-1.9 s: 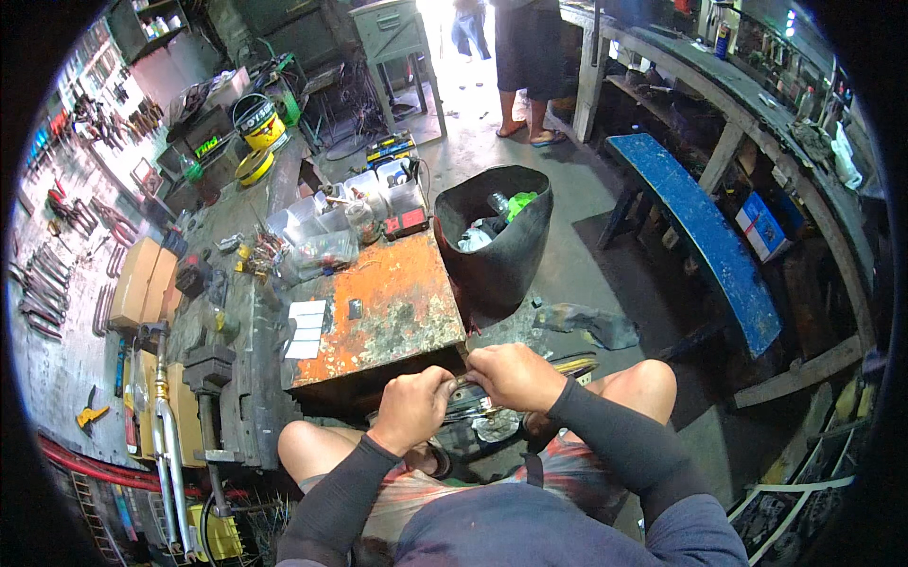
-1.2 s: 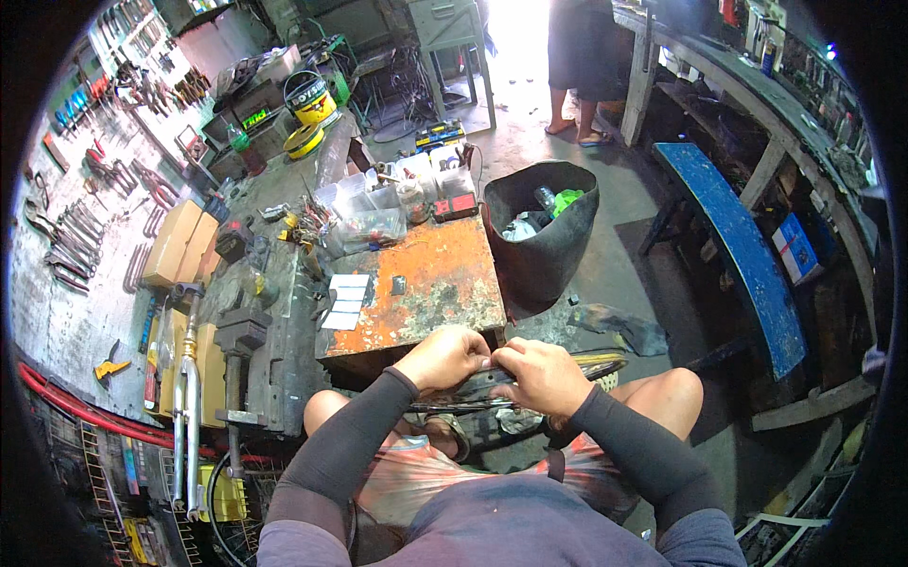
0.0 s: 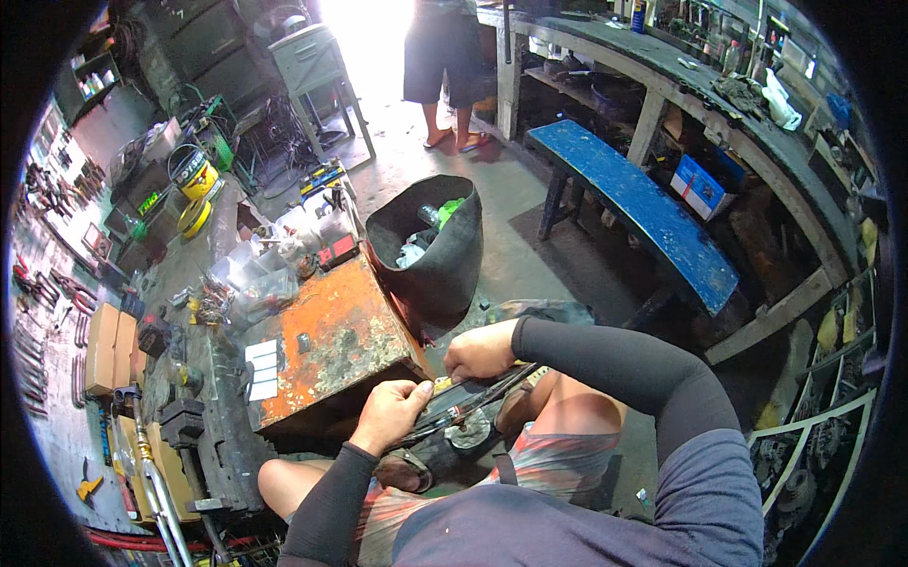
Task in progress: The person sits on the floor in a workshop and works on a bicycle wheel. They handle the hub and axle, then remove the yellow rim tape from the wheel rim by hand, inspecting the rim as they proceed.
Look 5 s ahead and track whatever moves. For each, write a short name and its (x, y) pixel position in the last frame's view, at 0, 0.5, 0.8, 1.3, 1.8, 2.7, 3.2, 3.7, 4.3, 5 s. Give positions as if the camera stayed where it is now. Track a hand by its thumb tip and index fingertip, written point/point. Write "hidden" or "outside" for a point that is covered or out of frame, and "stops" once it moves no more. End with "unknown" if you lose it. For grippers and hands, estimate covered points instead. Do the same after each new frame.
black-rimmed bicycle wheel with gold hub: (451, 408) (440, 411) (439, 416) (433, 420) (446, 407) (442, 409) (445, 387) (353, 322) (359, 321) (427, 405)
yellow rim tape: (441, 384) (441, 389) (453, 398) (415, 411) (434, 389) (440, 374) (497, 341) (540, 276) (454, 345) (456, 389)
left hand: (430, 386)/(423, 401) (422, 392)/(420, 403) (416, 404)/(422, 401) (375, 418)/(383, 409) (374, 396)/(377, 393) (417, 434)/(409, 388) (363, 387)/(358, 362) (176, 370)/(174, 358) (167, 413)/(167, 379) (364, 407)/(343, 388)
right hand: (456, 383)/(457, 380) (463, 380)/(470, 372) (487, 379)/(488, 382) (441, 395)/(448, 395) (489, 379)/(492, 379) (512, 369)/(527, 372) (561, 273)/(561, 279) (681, 270)/(676, 281) (601, 325)/(583, 256) (488, 369)/(473, 342)

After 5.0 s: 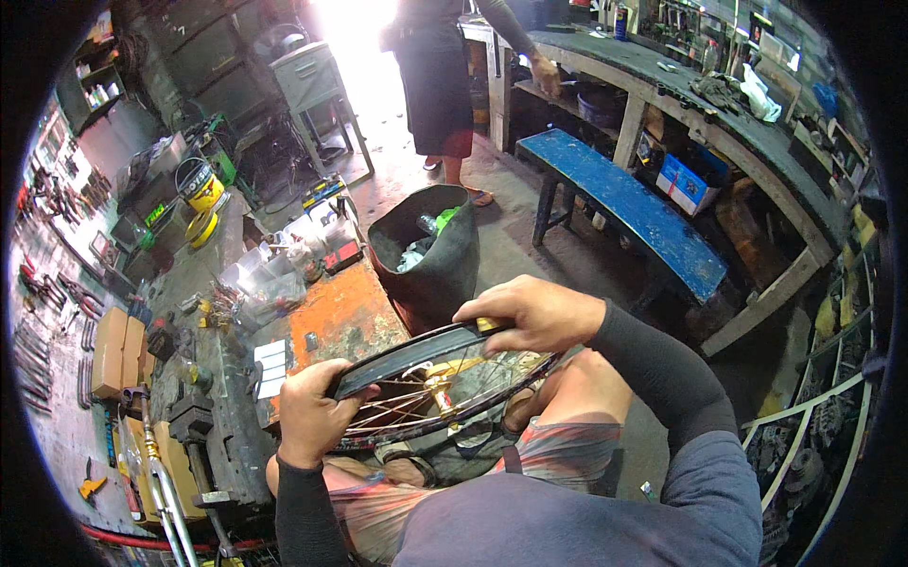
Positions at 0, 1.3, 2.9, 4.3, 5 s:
black-rimmed bicycle wheel with gold hub: (428, 383) (428, 417) (374, 351) (364, 352) (220, 278)
yellow rim tape: (454, 366) (494, 355) (445, 327) (464, 364) (432, 256)
left hand: (371, 388)/(351, 371) (255, 416)/(244, 414) (193, 310)/(186, 304) (200, 302)/(189, 286) (107, 327)/(124, 332)
right hand: (483, 346)/(468, 323) (515, 341)/(481, 295) (471, 292)/(467, 294) (470, 304)/(461, 314) (490, 239)/(477, 246)

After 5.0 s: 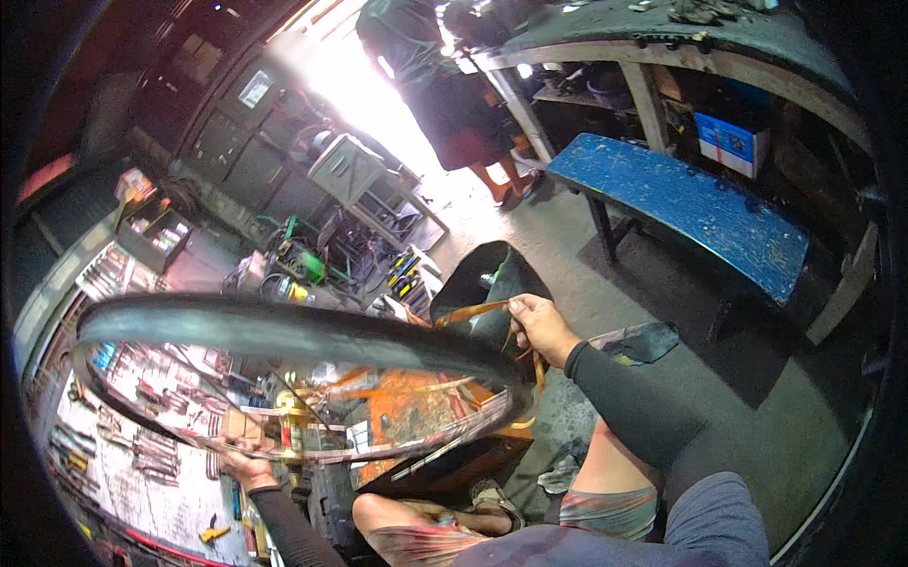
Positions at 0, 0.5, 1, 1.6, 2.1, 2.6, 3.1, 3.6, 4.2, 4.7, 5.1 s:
black-rimmed bicycle wheel with gold hub: (295, 386) (370, 340) (365, 429) (409, 415) (414, 466) (442, 475) (469, 473) (464, 479) (453, 469) (479, 456) (487, 463)
yellow rim tape: (454, 340) (399, 292) (426, 334) (523, 248) (543, 260) (377, 296) (258, 398) (215, 418) (281, 441) stops
left hand: (213, 432)/(227, 433) (329, 440)/(342, 450) (362, 464)/(373, 467) (306, 491)/(319, 493) (391, 461)/(371, 462) (422, 446)/(405, 446) (471, 441)/(458, 441) (471, 446)/(454, 440) (450, 473)/(435, 448) (425, 489)/(421, 475) (467, 474)/(458, 453)
right hand: (509, 307)/(501, 316) (458, 288)/(450, 307) (366, 293)/(383, 291) (459, 198)/(466, 196) (516, 169)/(513, 171) (336, 214)/(336, 210) (209, 361)/(218, 351) (221, 386)/(215, 369) (505, 463)/(492, 423) (567, 411)/(555, 394) (543, 436)/(529, 421)

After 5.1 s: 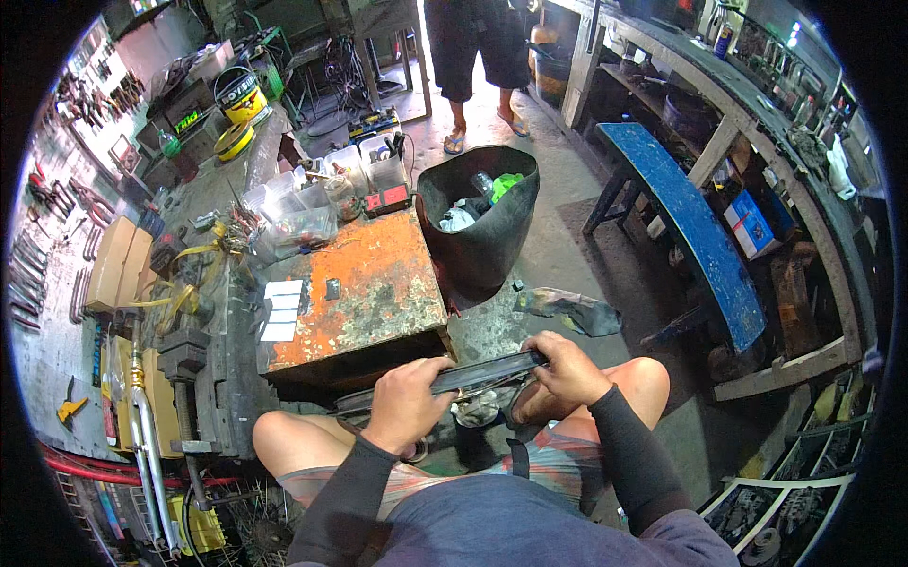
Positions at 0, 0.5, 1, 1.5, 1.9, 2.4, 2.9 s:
left hand: (451, 392)/(448, 363) (409, 408)/(401, 388) (407, 409)/(399, 360) (385, 414)/(387, 390) (428, 411)/(425, 377) (439, 417)/(438, 387) (451, 420)/(447, 375)
right hand: (534, 369)/(525, 348) (556, 358)/(548, 334) (555, 368)/(545, 350) (571, 363)/(567, 326) (559, 358)/(546, 342) (571, 364)/(556, 336) (508, 401)/(489, 383)

